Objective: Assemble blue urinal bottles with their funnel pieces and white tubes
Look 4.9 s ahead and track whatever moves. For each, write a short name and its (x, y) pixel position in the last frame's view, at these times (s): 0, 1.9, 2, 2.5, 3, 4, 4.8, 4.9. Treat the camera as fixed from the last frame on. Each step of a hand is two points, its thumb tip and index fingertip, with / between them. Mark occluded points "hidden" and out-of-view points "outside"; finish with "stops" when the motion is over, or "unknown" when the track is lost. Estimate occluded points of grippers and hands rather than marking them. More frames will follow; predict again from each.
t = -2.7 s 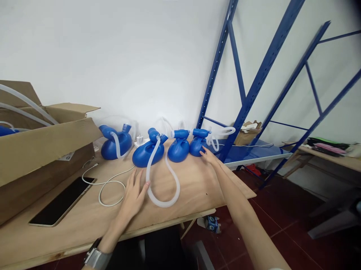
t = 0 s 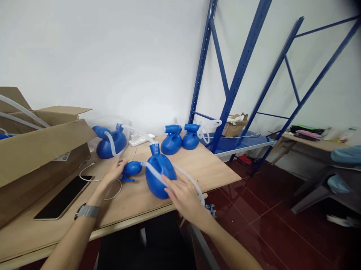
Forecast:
blue urinal bottle: (161, 175) (171, 168) stops
blue funnel piece with handle: (131, 170) (150, 156) (150, 156) (160, 153) (158, 160) (139, 175) (142, 176) (143, 177)
white corrugated tube: (189, 179) (203, 169) (204, 170) (207, 162) (208, 159) (209, 172) (208, 177) (209, 177)
translucent white funnel lid: hidden hidden (138, 157) (134, 170) hidden hidden (135, 169) (135, 169)
right hand: (166, 190)/(159, 177) (152, 166)/(144, 149) (154, 165)/(146, 148) (160, 163)/(156, 145) (160, 168)/(153, 151) (144, 184)/(140, 164) (159, 162)/(156, 162) (159, 163)/(156, 162)

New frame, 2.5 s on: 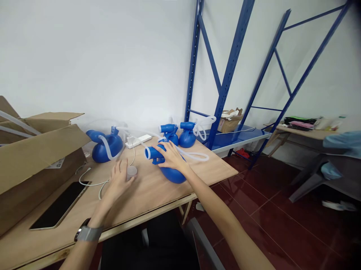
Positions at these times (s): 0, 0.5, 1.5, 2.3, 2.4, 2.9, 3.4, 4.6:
blue funnel piece with handle: (156, 153) (155, 160) (136, 176) (140, 178) (141, 179) (142, 186) (142, 187) hidden
white corrugated tube: (203, 159) (204, 155) (205, 169) (204, 173) (205, 174) (207, 173) (207, 177) (211, 147)
white plastic ring: (147, 153) (144, 159) hidden hidden hidden hidden hidden (146, 179)
left hand: (136, 171)/(131, 162) (148, 162)/(141, 167) (136, 172)/(131, 164) (134, 172)/(130, 174) (134, 172)/(130, 175) (138, 183)/(130, 179) (138, 183)/(129, 180) unknown
right hand: (158, 163)/(153, 145) (158, 168)/(149, 151) (142, 184)/(137, 165) (156, 162)/(153, 162) (156, 163)/(153, 162) (158, 161)/(157, 164) (160, 159)/(159, 162) (189, 155)/(193, 156)

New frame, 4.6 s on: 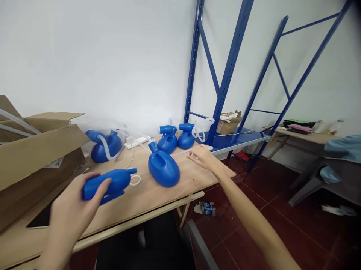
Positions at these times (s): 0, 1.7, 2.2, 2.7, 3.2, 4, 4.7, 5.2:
blue funnel piece with handle: hidden (123, 175) (123, 175) (123, 175) (123, 175) (123, 175) (123, 175) (108, 178)
white corrugated tube: (208, 149) (202, 182) stops
white plastic ring: hidden hidden (144, 145) (139, 152) (139, 153) (130, 156) (124, 195) (105, 183)
right hand: (187, 156)/(190, 157) (158, 169)/(161, 159) (165, 166)/(164, 155) (165, 158)/(170, 150) (166, 158)/(170, 151) (168, 158)/(171, 150) (129, 188)/(123, 172) (118, 194)/(114, 171)

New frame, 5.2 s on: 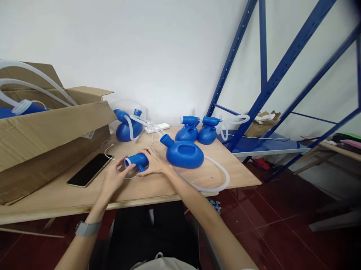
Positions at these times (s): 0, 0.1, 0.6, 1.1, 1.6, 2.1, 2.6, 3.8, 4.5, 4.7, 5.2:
blue funnel piece with handle: (138, 160) (140, 159) (138, 163) (113, 157) (124, 162) (126, 161) (123, 167) (127, 186) (149, 205) (148, 206) (143, 211)
translucent white funnel lid: hidden hidden hidden (150, 156) (149, 157) (150, 156) (138, 148) (120, 156) (125, 181) (126, 182) (125, 185)
white plastic ring: (128, 162) (129, 162) (131, 164) (94, 159) (107, 161) (111, 160) (113, 161) hidden hidden hidden hidden
left hand: (134, 163)/(128, 156) (136, 163)/(130, 155) (137, 170)/(134, 152) (107, 155)/(96, 153) (117, 156)/(113, 155) (120, 155)/(115, 154) (125, 160)/(117, 153) unknown
right hand: (138, 175)/(136, 153) (139, 174)/(138, 153) (137, 176)/(133, 153) (149, 154)/(147, 147) (147, 166)/(146, 161) (148, 163)/(148, 155) (146, 149)/(142, 144) (127, 186)/(142, 154) (133, 190)/(139, 173) (134, 193)/(140, 166) (142, 181)/(135, 170)

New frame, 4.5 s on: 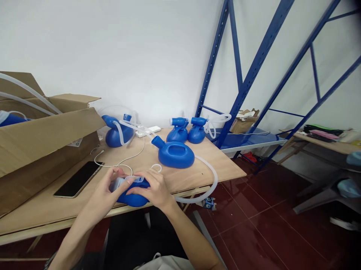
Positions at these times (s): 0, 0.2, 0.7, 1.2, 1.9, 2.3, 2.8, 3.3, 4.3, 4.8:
blue funnel piece with handle: (134, 193) (133, 192) (132, 193) (134, 192) (140, 189) (123, 169) (128, 169) (131, 169) (133, 173) (131, 178)
white corrugated tube: (215, 182) (215, 182) (215, 182) (215, 182) (215, 182) (215, 182) (219, 163) (210, 169) (214, 170) (214, 169)
translucent white funnel lid: (117, 184) (117, 185) (117, 188) (119, 187) (126, 192) (97, 176) (106, 174) (113, 173) (112, 174) (106, 179)
left hand: (133, 178)/(123, 178) (134, 179)/(129, 182) (131, 184)/(130, 190) (136, 183)/(133, 185) (140, 189)/(141, 170) (118, 167)/(110, 165) (124, 166)/(111, 161) (130, 168)/(121, 165) (132, 172)/(122, 168) (132, 176)/(119, 171)
right hand: (124, 192)/(130, 176) (126, 195)/(131, 169) (134, 182)/(126, 173) (136, 187)/(128, 171) (142, 175)/(136, 166) (155, 175)/(154, 159) (184, 172)/(171, 165) (157, 174)/(152, 167) (162, 175)/(155, 164) (154, 181)/(153, 172)

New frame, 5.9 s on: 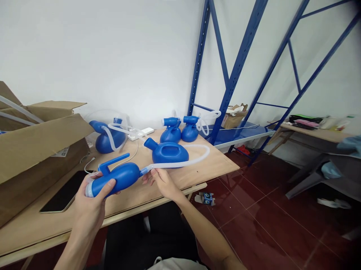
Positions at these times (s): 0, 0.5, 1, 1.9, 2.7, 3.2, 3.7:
blue funnel piece with handle: (117, 178) (120, 179) (116, 190) (111, 186) (112, 187) (111, 187) (115, 188)
white corrugated tube: (205, 154) (209, 154) (218, 153) (219, 157) (219, 157) stops
translucent white funnel lid: (89, 189) (92, 190) (84, 208) (79, 199) stops
left hand: (115, 177)/(102, 176) (118, 177)/(104, 177) (119, 194)/(92, 193) (110, 186)/(90, 185) (111, 186)/(91, 186) (110, 186)/(91, 185) (113, 188)/(93, 187)
right hand: (150, 168)/(141, 175) (147, 172)/(146, 166) (145, 182)/(147, 172) (153, 173)/(149, 182) (156, 175)/(157, 183) (150, 184)/(149, 180) (149, 186)/(150, 179)

